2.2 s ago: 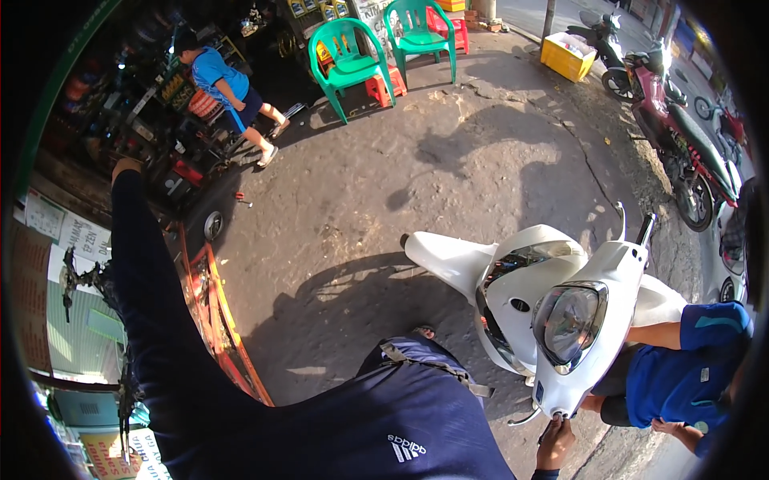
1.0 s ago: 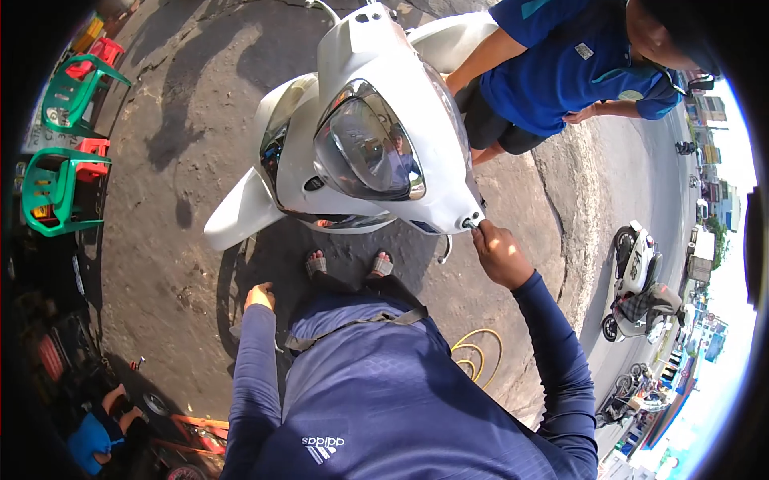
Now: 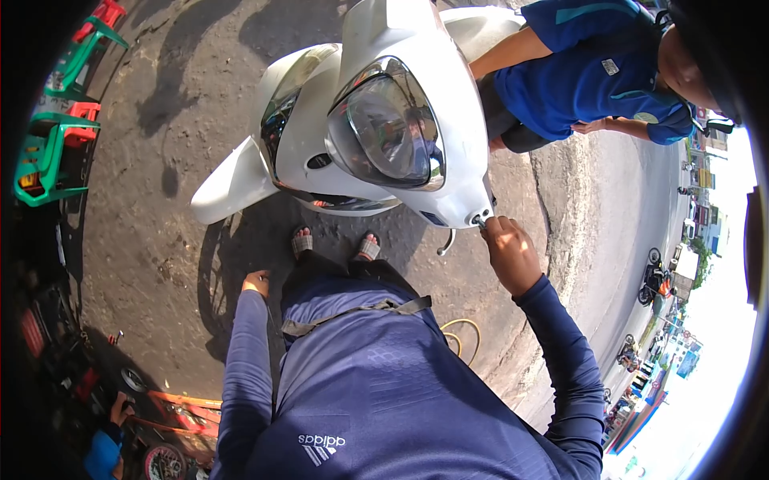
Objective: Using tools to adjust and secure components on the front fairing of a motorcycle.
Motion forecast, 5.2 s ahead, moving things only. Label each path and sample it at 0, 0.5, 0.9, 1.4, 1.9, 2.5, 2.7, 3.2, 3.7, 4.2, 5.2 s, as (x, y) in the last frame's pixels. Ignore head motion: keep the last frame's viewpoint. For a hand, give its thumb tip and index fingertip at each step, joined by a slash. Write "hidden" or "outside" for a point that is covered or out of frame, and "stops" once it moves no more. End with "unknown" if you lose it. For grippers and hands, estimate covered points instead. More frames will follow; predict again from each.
thin metal wrench: (266, 329) (267, 325) (265, 327) (266, 330) (274, 331) (265, 366) (218, 385) (148, 396) (172, 448) (189, 475) hidden
shiny silver metal bracket: hidden hidden hidden hidden hidden (253, 372) (210, 391) (162, 403) (151, 403) hidden hidden
left hand: (265, 279)/(269, 272) (260, 283)/(265, 277) (259, 283)/(263, 278) (257, 286)/(262, 280) (264, 289)/(268, 283) (220, 347)/(224, 338) (174, 375)/(177, 361) (137, 394)/(134, 388) (144, 399)/(147, 397) (204, 431)/(209, 434) (185, 435)/(193, 441)
right hand: (489, 232)/(492, 231) (489, 228)/(489, 223) (490, 231)/(486, 221) (485, 228)/(487, 218) (492, 231)/(491, 222) (361, 274)/(357, 275) (242, 315)/(255, 319) (147, 400)/(150, 395) (153, 464)/(151, 461) (182, 467)/(181, 463) (86, 240)/(85, 233)

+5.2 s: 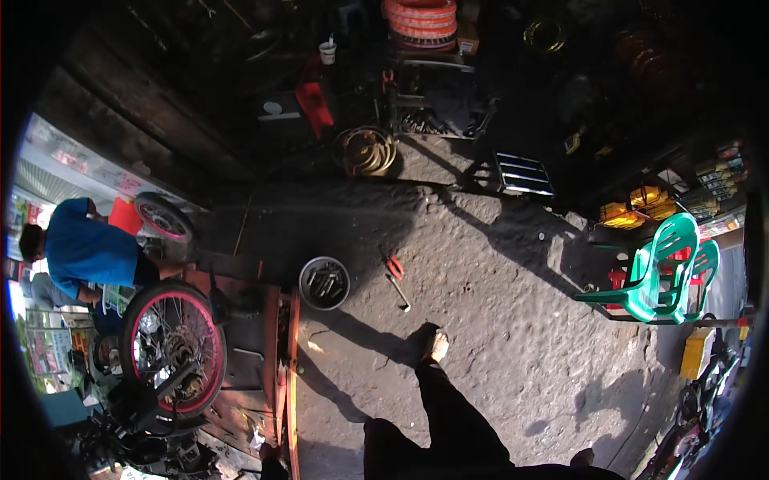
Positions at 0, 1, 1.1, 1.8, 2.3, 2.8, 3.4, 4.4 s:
left hand: (279, 440)/(265, 438) (478, 116)/(466, 122) (485, 109)/(475, 114) (554, 10)/(554, 9) outside outside outside outside
right hand: (570, 440)/(575, 438) (590, 231)/(589, 232) (597, 196)/(598, 198) (571, 121)/(572, 125) (561, 73)/(560, 77) (568, 41)/(567, 40) outside outside

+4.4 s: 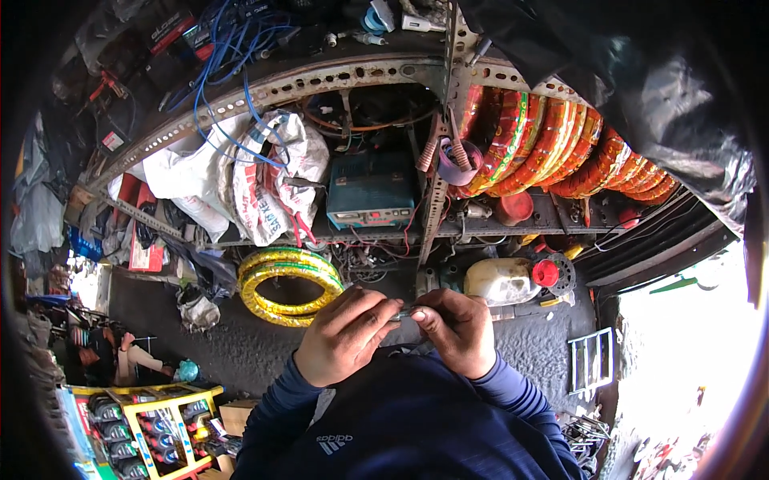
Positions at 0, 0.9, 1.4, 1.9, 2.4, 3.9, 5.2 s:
small steel socket bit: (402, 313) (391, 314) (391, 311) (389, 311) (431, 313) (701, 368) hidden
left hand: (391, 323)/(399, 301) (387, 323)/(389, 306) (385, 322)/(386, 301) (384, 326)/(383, 302) (430, 322)/(440, 302) (701, 370)/(703, 369) unknown
right hand: (414, 315)/(420, 310) (406, 327)/(408, 300) (409, 325)/(408, 299) (400, 328)/(405, 301) (443, 321)/(447, 315) (701, 372)/(697, 374) unknown

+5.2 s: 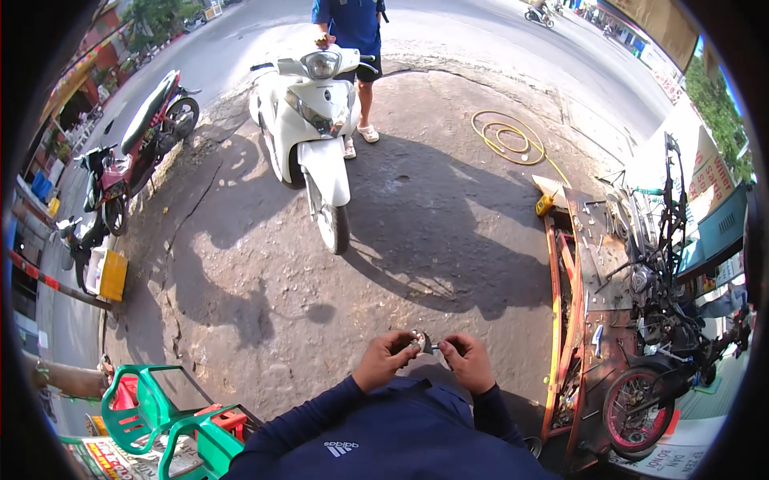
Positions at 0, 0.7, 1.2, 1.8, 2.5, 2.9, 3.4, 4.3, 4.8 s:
small steel socket bit: (430, 347) (410, 118) (369, 53) (365, 55) (367, 55) (365, 54) (367, 58) stops
left hand: (415, 351)/(419, 343) (407, 113)/(408, 120) (378, 73)/(378, 75) (377, 68)/(377, 70) (377, 67)/(377, 70) (377, 67)/(377, 70) (378, 68)/(378, 70) (376, 70)/(376, 72) (373, 72)/(374, 75)
right hand: (440, 345)/(439, 349) (411, 117)/(410, 115) (374, 53)/(372, 51) (368, 52)/(371, 51) (368, 54)/(372, 52) (368, 53)/(369, 51) (366, 55)/(377, 55) stops

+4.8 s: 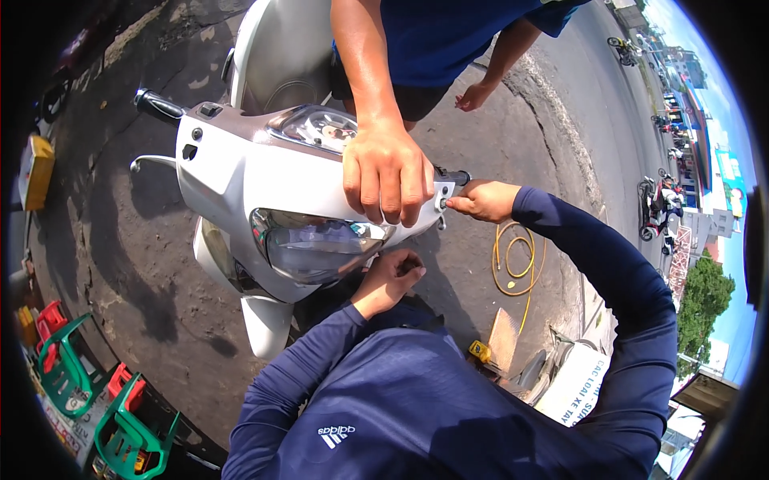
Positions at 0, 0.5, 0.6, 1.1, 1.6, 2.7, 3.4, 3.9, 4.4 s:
small steel socket bit: (448, 203) (453, 205) (454, 212) (459, 247) (463, 280) (442, 208) stops
left hand: (424, 270)/(420, 269) (435, 234)/(432, 224) (432, 235)/(428, 225) (421, 225)/(435, 234) (459, 257)/(447, 233) (446, 208)/(437, 192) stops
right hand: (447, 198)/(470, 214) (486, 179)/(462, 200) (484, 180)/(462, 207) (486, 215)/(469, 226) (478, 268)/(475, 253) (454, 200)/(455, 194) stops

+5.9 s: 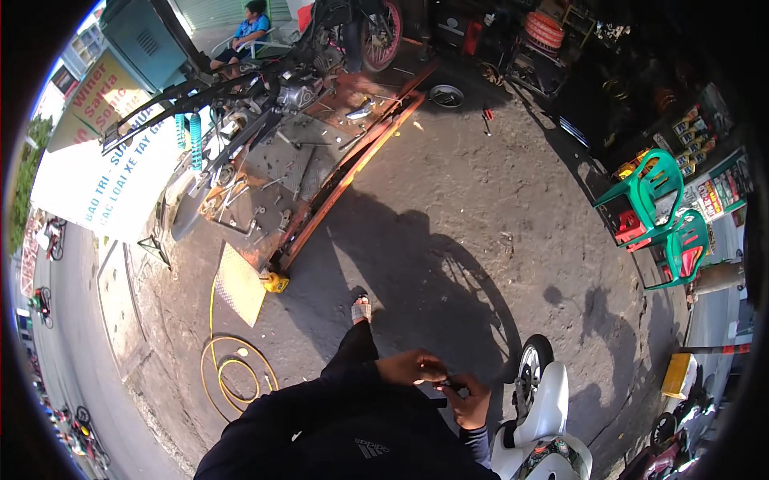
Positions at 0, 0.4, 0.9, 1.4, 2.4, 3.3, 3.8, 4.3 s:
small steel socket bit: (440, 383) (399, 217) hidden hidden hidden hidden hidden hidden
cordless impact wrench: hidden hidden hidden hidden (459, 81) (475, 89) (509, 67) (535, 155)
long steel socket: hidden hidden hidden hidden hidden (444, 95) (525, 63) (581, 180)
left hand: (443, 377)/(445, 377) (401, 214)/(404, 217) (365, 134)/(361, 136) (387, 114)/(389, 116) (408, 63)/(407, 62) (444, 93)/(442, 96) (529, 65)/(525, 68) (579, 183)/(567, 177)
right hand: (445, 386)/(454, 381) (406, 224)/(411, 217) (433, 194)/(438, 194) (425, 107)/(431, 106) (454, 80)/(451, 82) (482, 89)/(478, 88) (513, 65)/(510, 66) (525, 152)/(533, 169)

